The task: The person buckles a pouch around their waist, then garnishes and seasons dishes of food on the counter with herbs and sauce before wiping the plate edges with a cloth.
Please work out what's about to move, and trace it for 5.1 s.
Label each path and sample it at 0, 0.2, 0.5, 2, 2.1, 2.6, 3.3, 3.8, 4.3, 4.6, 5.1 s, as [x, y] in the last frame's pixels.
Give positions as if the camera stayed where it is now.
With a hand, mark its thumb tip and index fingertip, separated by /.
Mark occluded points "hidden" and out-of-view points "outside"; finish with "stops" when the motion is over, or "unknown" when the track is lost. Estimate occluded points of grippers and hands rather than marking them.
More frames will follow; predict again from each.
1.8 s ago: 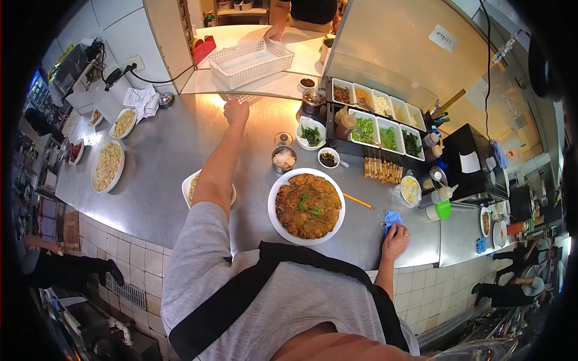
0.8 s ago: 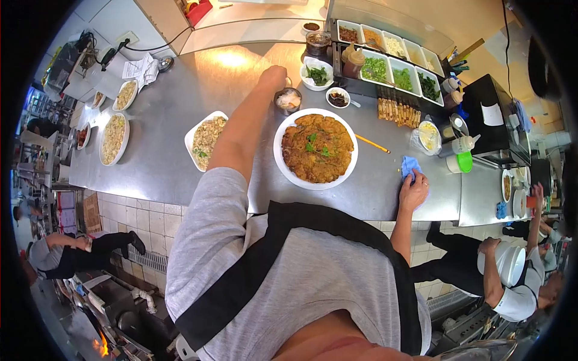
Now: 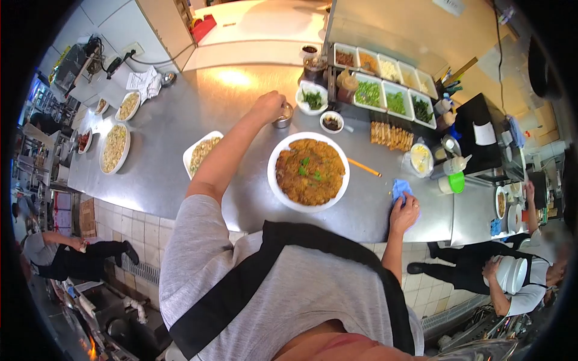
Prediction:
small steel condiment pot: [283, 116] [275, 92] [291, 86] [303, 81] stops
small round pot lid: [284, 108] [276, 85] hidden [304, 77] stops
blue cleaning cloth: [401, 191] [402, 192] [402, 192] [409, 202] stops
round white plate with omelette: [309, 171] [309, 171] [309, 171] [309, 171] [310, 172] [294, 172] stops
square white dish of garnished fried rice: [202, 154] [202, 154] [202, 154] [210, 160] [210, 159] [198, 151] [193, 150] stops
left hand: [281, 110]/[281, 105] [274, 81]/[271, 79] [296, 71]/[291, 72] [200, 186]/[193, 177] [198, 184]/[192, 173] [175, 170]/[174, 156] [170, 168]/[166, 158] stops
right hand: [402, 199]/[407, 193] [403, 200]/[407, 195] [403, 200]/[408, 195] [345, 187]/[346, 174] [344, 188]/[347, 174] [328, 186]/[330, 175] [330, 179]/[329, 173] stops

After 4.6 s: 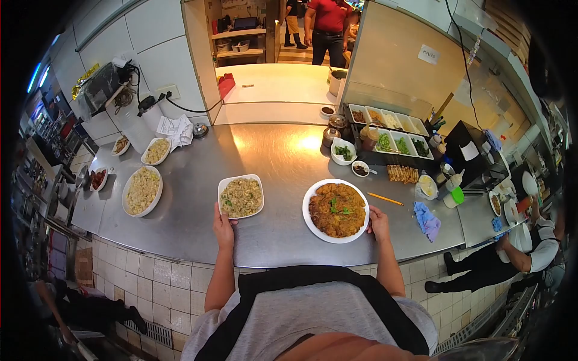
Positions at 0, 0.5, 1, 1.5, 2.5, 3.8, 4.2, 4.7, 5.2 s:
large round bowl of fried rice: [142, 190] [142, 190] [142, 190] [142, 190] [142, 190] [142, 190] [141, 191] [151, 196] [183, 212]
left hand: [223, 210]/[218, 202] [224, 210]/[218, 202] [223, 211]/[218, 202] [218, 211]/[215, 206] [218, 209]/[220, 207] [207, 210]/[208, 207] [151, 204]/[153, 210] [153, 211]/[161, 213] [184, 234]/[190, 236]
right hand: [371, 211]/[366, 207] [371, 211]/[366, 207] [371, 212]/[366, 210] [334, 46]/[333, 39] [368, 1]/outside [363, 1]/outside [401, 142]/[397, 128] [423, 220]/[424, 216] [445, 175]/[446, 172]

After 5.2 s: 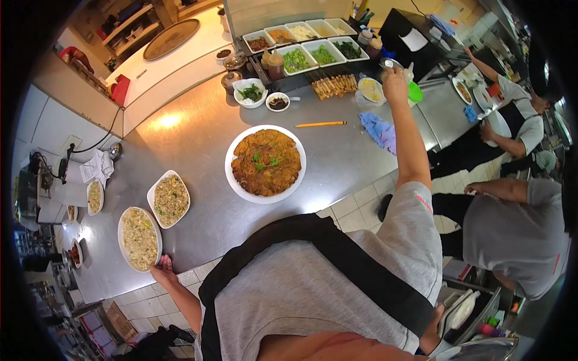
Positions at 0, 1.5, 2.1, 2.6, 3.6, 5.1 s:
large round bowl of fried rice: [140, 238] [150, 251] [149, 251] [147, 252] [149, 256] [140, 243]
white rice paddle: [389, 64] [131, 226] [127, 243] [139, 275] [147, 253] [139, 236]
left hand: [150, 260]/[156, 257] [166, 275]/[160, 278] [154, 280]/[150, 279] [148, 287]/[149, 279] [163, 282]/[161, 280] [129, 272]/[125, 264]
right hand: [388, 75]/[388, 71] [142, 224]/[138, 220] [131, 241]/[129, 243] [141, 261]/[138, 264] [167, 254]/[155, 247] [162, 254]/[152, 246]

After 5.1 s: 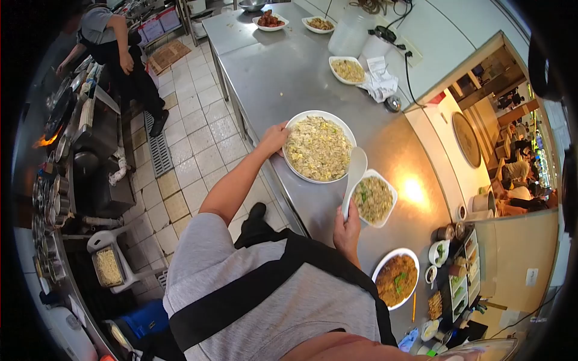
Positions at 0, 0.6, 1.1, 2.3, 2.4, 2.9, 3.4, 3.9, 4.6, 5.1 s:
large round bowl of fried rice: [319, 146] [327, 101] stops
white rice paddle: [355, 176] [366, 155] [361, 147] [451, 330] stops
white dish of red glazed meat: [270, 21] [270, 21] [271, 29] [366, 220] [381, 234] [414, 330] [406, 341] stops
left hand: [288, 130]/[293, 122] [268, 36]/[271, 39] [263, 33]/[266, 38] [333, 223]/[331, 212] [350, 233]/[349, 221] [391, 319]/[395, 311] [385, 333]/[389, 327] [387, 331]/[388, 322] [391, 324]/[393, 315] [390, 324]/[393, 316]
right hand: [340, 210]/[348, 196] [334, 142]/[337, 141] [343, 140]/[346, 137] [460, 337]/[464, 336] [460, 343]/[464, 342] [449, 335]/[451, 335] [444, 345]/[443, 345] [445, 350]/[447, 348] [416, 357]/[423, 352] [419, 359]/[422, 354]

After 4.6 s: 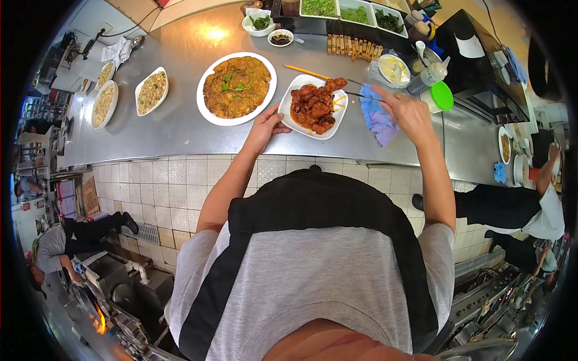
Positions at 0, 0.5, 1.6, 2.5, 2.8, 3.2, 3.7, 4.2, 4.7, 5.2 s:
blue cleaning cloth: [378, 117] [378, 117] [378, 117] [378, 117] [378, 117] [378, 117] [378, 117] [375, 112] [374, 165] [368, 106]
white dish of red glazed meat: [313, 106] [310, 108] [310, 109] [310, 110] [311, 109] [313, 109] [316, 108] [317, 113] [305, 119] [314, 120]
metal tongs: [359, 88] [353, 88] [314, 115] [304, 95] [322, 105] [332, 101] [449, 75] hidden hidden hidden
left hand: [281, 114]/[284, 105] [281, 115]/[285, 105] [283, 120]/[286, 109] [282, 119]/[284, 109] [282, 120]/[284, 109] [282, 119]/[285, 108] [282, 119]/[283, 107] [280, 113]/[282, 105] [269, 117]/[272, 109] [280, 114]/[285, 106]
right hand: [384, 104]/[378, 88] [375, 100]/[368, 89] [327, 126]/[326, 111] [319, 101]/[318, 93] [335, 112]/[331, 105] [356, 109]/[354, 97] [456, 66]/[459, 68] [377, 98]/[378, 90] [380, 153]/[371, 152] [365, 81]/[366, 75]

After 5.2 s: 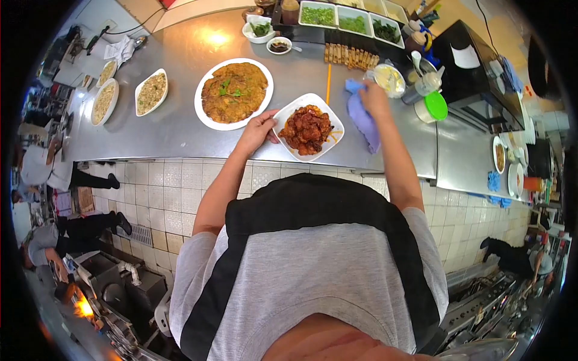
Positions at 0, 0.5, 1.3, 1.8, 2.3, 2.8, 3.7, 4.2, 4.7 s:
blue cleaning cloth: [362, 115] [312, 75] [331, 87] [343, 85] [338, 83] [332, 86] [344, 89] [346, 93] [357, 102]
white dish of red glazed meat: [308, 127] [295, 130] [317, 127] [317, 129] [317, 129] [318, 128] [323, 127] [326, 132] [320, 134]
left hand: [275, 120]/[281, 113] [262, 129]/[266, 119] [288, 111]/[294, 108] [289, 110]/[295, 107] [289, 109]/[296, 106] [289, 112]/[294, 106] [294, 131]/[300, 124] [304, 115]/[307, 107] [294, 127]/[296, 116]
right hand: [360, 90]/[361, 84] [296, 65]/[296, 60] [323, 90]/[323, 88] [313, 100]/[314, 97] [309, 107]/[309, 97] [326, 106]/[328, 94] [348, 112]/[353, 109] [346, 116]/[355, 112] [378, 114]/[381, 113]

